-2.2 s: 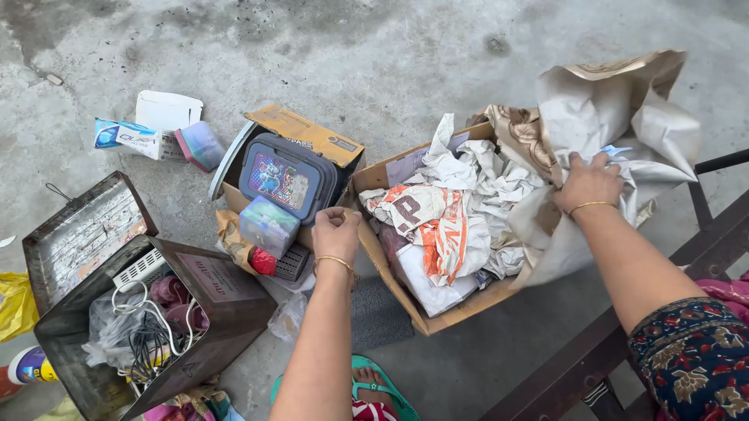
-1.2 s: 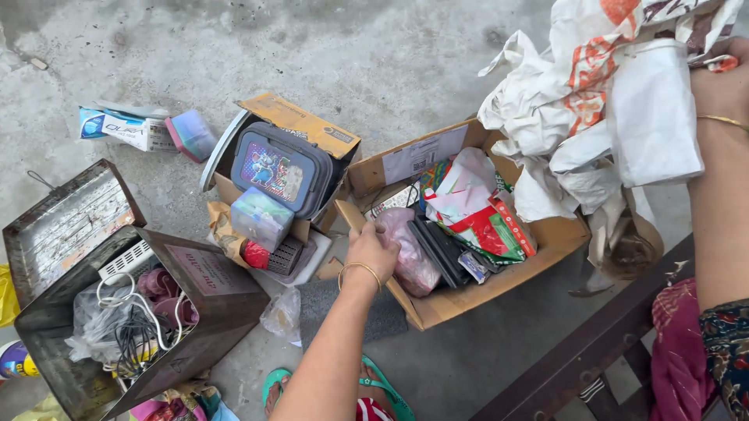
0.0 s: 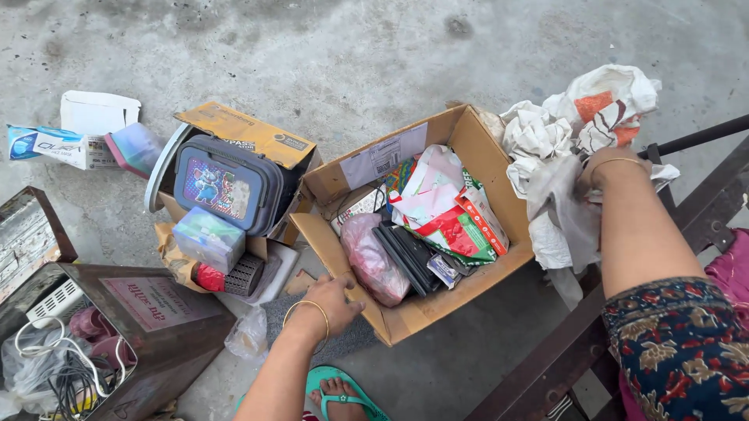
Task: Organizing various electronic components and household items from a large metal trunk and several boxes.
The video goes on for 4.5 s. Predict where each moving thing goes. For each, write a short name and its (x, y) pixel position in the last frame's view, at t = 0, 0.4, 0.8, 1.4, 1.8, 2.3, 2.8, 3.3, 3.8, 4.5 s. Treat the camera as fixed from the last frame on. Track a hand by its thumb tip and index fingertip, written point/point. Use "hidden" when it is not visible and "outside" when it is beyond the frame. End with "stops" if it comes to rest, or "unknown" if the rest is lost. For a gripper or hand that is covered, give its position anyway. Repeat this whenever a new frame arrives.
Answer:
bundle of crumpled white and orange sacks: (579, 152) (603, 148) (622, 171) (622, 171) hidden hidden hidden hidden hidden hidden
brown cardboard box with white label: (415, 225) (417, 223) (430, 227) (471, 174) (443, 150) stops
rusty hinged metal tin of cables: (88, 339) (88, 339) (88, 339) (88, 339) (88, 339) (49, 355) (68, 339) (64, 344) (48, 344) (40, 351)
left hand: (362, 306)/(349, 284) (393, 321)/(373, 319) (395, 312)/(377, 304) (428, 264)/(393, 256) (212, 320)/(199, 307) outside outside outside (20, 420)/outside outside
right hand: (577, 194)/(601, 173) (526, 171)/(516, 153) (500, 212)/(491, 197) (514, 247)/(500, 240) (401, 255)/(394, 241) (86, 417)/(58, 404) outside/(80, 402) outside/(78, 406) outside/(63, 413) outside/(67, 412)

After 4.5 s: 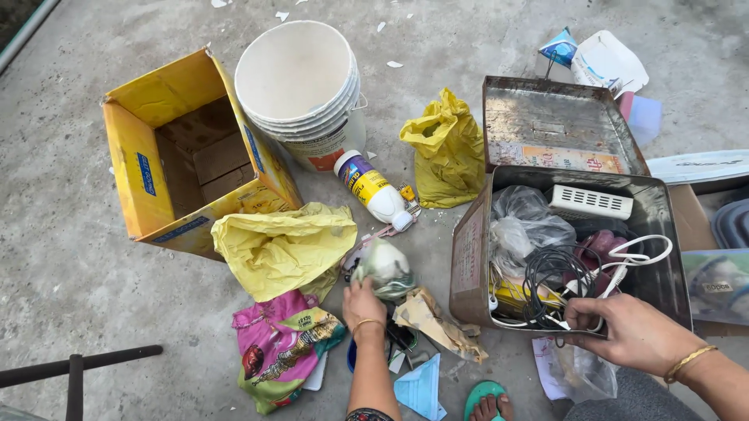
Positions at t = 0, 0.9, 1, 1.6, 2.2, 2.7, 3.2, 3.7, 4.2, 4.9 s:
rusty hinged metal tin of cables: (573, 251) (557, 261) (558, 260) (560, 236) (562, 242) (559, 256) outside stops
small clear bag with greenish contents: (384, 269) (378, 226) (378, 226) hidden hidden hidden hidden hidden hidden hidden
bright yellow filled plastic bag: (445, 150) (438, 153) (445, 159) (406, 221) (404, 239) (403, 268) stops
left hand: (370, 298)/(372, 281) (411, 150)/(410, 144) (413, 163)/(409, 156) (357, 211)/(358, 206) (387, 278)/(385, 276) (460, 304)/(404, 281) unknown
right hand: (567, 345)/(575, 327) (557, 340)/(563, 329) (563, 339)/(563, 329) (568, 318)/(567, 308) (582, 329)/(561, 312) (595, 350)/(566, 312) unknown

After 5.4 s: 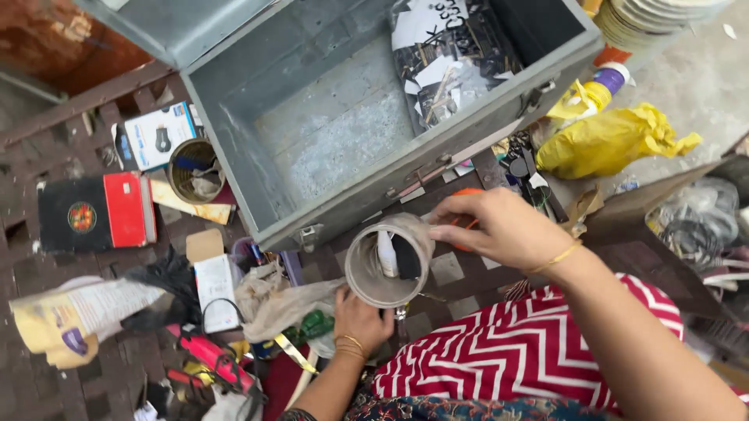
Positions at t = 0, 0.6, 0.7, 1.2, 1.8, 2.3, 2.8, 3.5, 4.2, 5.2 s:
rusty hinged metal tin of cables: (685, 234) (685, 234) (685, 234) (685, 234) (685, 234) (685, 234) (685, 234) (685, 234) (685, 234) (733, 272)
clear plastic jar with glue bottle inside: (389, 263) (427, 242) (444, 249) (427, 262) stops
crumpled translucent beige plastic bag: (290, 306) (290, 306) (290, 306) (290, 306) (294, 294) (302, 306) (290, 309) (258, 319) stops
small white carton: (217, 292) (217, 292) (217, 292) (217, 292) (217, 292) (211, 273) (177, 307) (291, 337) (307, 340) outside
left hand: (388, 305)/(383, 290) (383, 282)/(374, 277) (386, 289)/(378, 281) (313, 369)/(308, 371) (278, 303)/(275, 286) (245, 300)/(199, 292) (201, 356)/(177, 300) (275, 382)/(254, 313) (240, 405)/(245, 393) (691, 236)/(662, 213)
right hand: (435, 236)/(434, 221) (464, 246)/(466, 217) (479, 253)/(481, 217) (365, 369)/(355, 347) (335, 313)/(329, 288) (340, 315)/(326, 280) (325, 336)/(307, 291) (306, 363)/(299, 301) (314, 364)/(321, 286) outside

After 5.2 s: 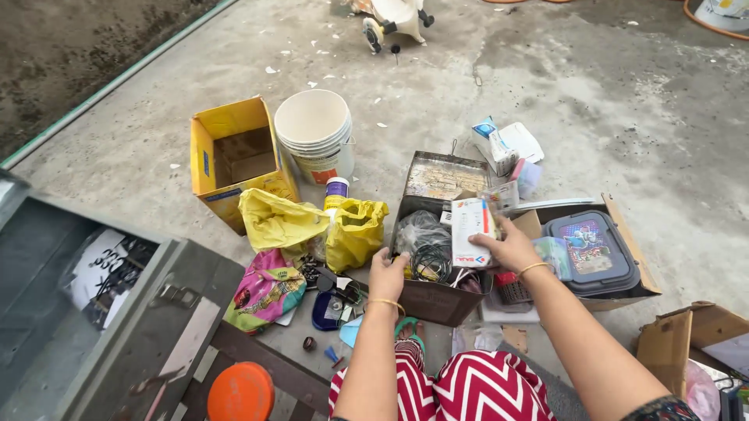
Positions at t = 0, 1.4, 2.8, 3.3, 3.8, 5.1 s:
small white carton: (472, 232) (404, 247) hidden hidden hidden hidden
right hand: (473, 239)/(498, 216) (412, 257)/(424, 239) outside outside outside outside

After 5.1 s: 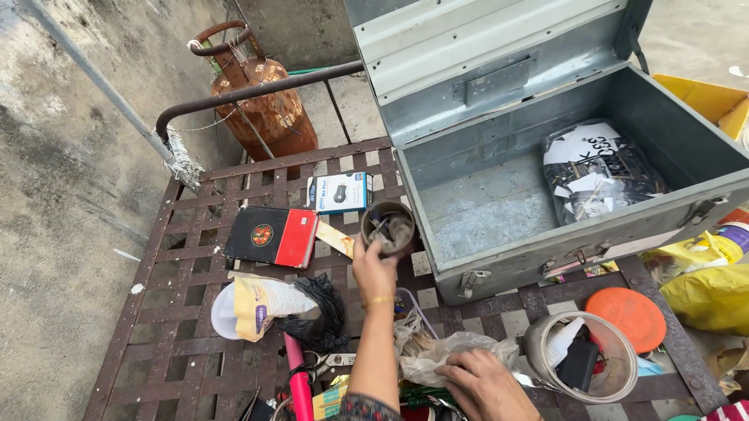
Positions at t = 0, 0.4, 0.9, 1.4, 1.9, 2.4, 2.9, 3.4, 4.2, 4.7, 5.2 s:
open dark pink tin can: (389, 229) (400, 298) (455, 390) (333, 278) (382, 279) stops
yellow and white pouch: (267, 304) (267, 304) (267, 304) (267, 304) (267, 304) (346, 277) (326, 301) stops
round translucent white lidded tub: (232, 312) (232, 312) (232, 312) (232, 312) (232, 312) (232, 312) (229, 308) outside outside outside outside
left hand: (393, 259)/(382, 239) (387, 341)/(386, 332) (438, 420)/(433, 410) (353, 293)/(334, 290) (339, 300)/(284, 297) (369, 308)/(362, 293) (260, 307)/(188, 292) outside/(312, 367) outside/(452, 400) outside/(462, 391) outside/(457, 396)
right hand: (451, 388)/(443, 371) (454, 387)/(446, 365) (495, 392)/(494, 368) (475, 410)/(463, 391) (473, 405)/(465, 388) (454, 398)/(451, 385) (452, 395)/(448, 383) outside/(451, 386) outside/(488, 402) outside/(496, 398) outside/(524, 394)

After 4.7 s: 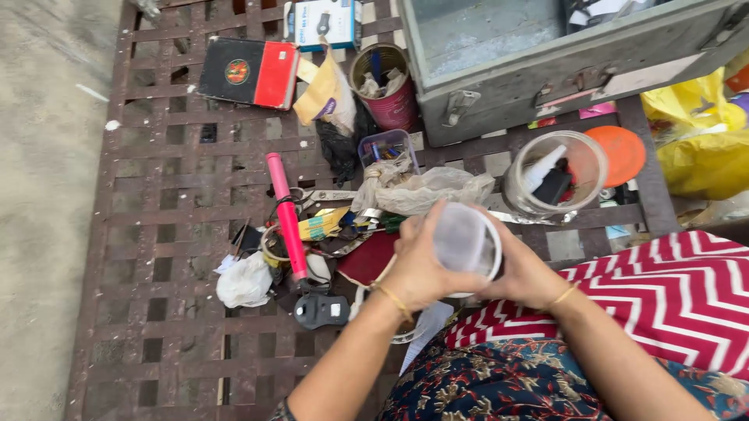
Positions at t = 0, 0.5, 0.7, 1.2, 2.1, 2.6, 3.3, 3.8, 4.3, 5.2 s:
small crumpled white bag: (245, 281) (245, 281) (245, 281) (245, 281) (228, 262) (228, 197) (332, 183) stops
pink curling iron with black cord: (287, 216) (287, 216) (287, 216) (287, 216) (287, 216) (287, 216) (267, 211) (261, 283) (221, 184) (574, 75)
round translucent white lidded tub: (466, 243) (485, 240) (484, 239) (489, 264) (351, 240) stops
left hand: (480, 289)/(443, 201) (509, 264)/(438, 195) (459, 229)/(451, 208) (487, 272)/(464, 222) (223, 276)/(209, 253) (211, 200)/(218, 189) (183, 145)/(206, 131) (339, 166)/(282, 93) (213, 170)/(196, 166) (487, 291)/(488, 287)
right hand: (473, 301)/(473, 207) (510, 243)/(499, 215) (517, 239)/(498, 217) (519, 222)/(496, 214) (513, 214)/(504, 202) (446, 238)/(442, 223) (453, 215)/(448, 203) (369, 92)/(360, 119) (517, 7)/(495, 41) (531, 99)/(480, 82)

